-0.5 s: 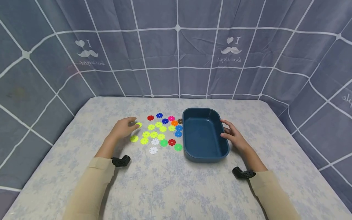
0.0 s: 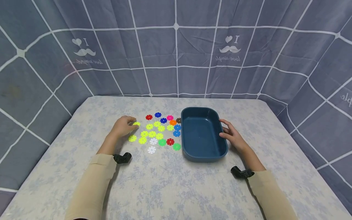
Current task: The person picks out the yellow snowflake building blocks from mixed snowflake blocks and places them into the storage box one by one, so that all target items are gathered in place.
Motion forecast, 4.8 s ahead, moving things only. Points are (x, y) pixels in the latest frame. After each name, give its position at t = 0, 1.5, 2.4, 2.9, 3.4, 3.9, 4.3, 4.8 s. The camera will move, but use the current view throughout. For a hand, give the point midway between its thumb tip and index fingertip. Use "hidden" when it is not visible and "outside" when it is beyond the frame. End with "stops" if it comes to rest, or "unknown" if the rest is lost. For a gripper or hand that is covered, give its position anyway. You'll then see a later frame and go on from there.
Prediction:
yellow snowflake block: (136, 124) (137, 122) (148, 116) (154, 114) (160, 113) (168, 112) (173, 112) (179, 110)
left hand: (135, 123) (135, 122) (145, 115) (152, 114) (158, 113) (166, 111) (172, 111) (177, 109)

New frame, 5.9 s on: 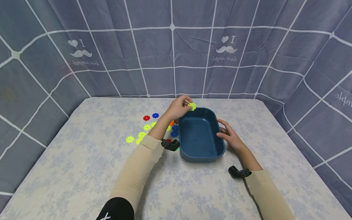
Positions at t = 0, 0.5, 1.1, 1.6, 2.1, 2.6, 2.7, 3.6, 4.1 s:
yellow snowflake block: (192, 106) (198, 107) (204, 110) (206, 115) (207, 117) (204, 122) stops
left hand: (191, 105) (196, 106) (203, 109) (205, 114) (205, 116) (201, 120) (201, 122) stops

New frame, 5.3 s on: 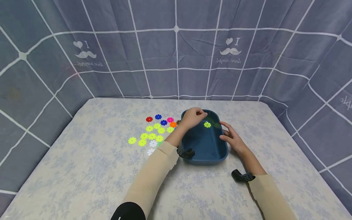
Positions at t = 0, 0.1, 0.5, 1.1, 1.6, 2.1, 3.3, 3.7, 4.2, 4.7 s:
yellow snowflake block: (132, 141) (132, 141) (132, 141) (132, 141) hidden hidden (131, 141) (129, 138) (130, 139) (136, 134)
left hand: (204, 116) (201, 115) (194, 114) (177, 118) (163, 122) (150, 128) (129, 141) (129, 140) (129, 142) (137, 135)

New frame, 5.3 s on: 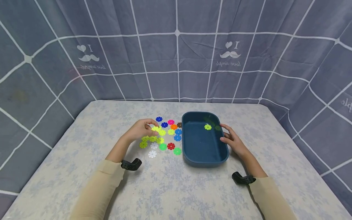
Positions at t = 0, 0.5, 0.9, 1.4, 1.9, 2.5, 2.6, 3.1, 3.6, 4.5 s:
yellow snowflake block: (156, 129) (169, 126) (184, 124) (193, 123) (200, 122) (206, 123) (206, 123) (210, 125) (209, 129) (208, 133)
left hand: (156, 131) (170, 127) (185, 124) (195, 123) (201, 121) (207, 122) (207, 123) (210, 124) (209, 128) (208, 133)

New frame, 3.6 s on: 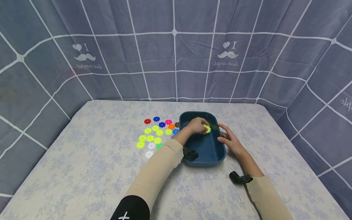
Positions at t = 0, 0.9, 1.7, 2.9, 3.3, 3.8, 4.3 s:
left hand: (207, 128) (206, 133) (206, 133) (206, 130) (205, 125) (200, 121) (191, 120)

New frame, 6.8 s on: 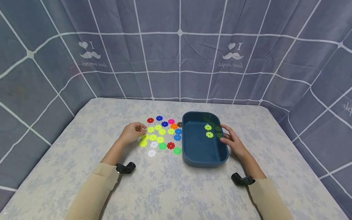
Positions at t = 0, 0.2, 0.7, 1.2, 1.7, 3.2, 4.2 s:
yellow snowflake block: (145, 137) (145, 137) (145, 137) (145, 136) (145, 135) (148, 132) (160, 127)
left hand: (143, 131) (141, 132) (144, 135) (144, 137) (143, 135) (145, 129) (158, 125)

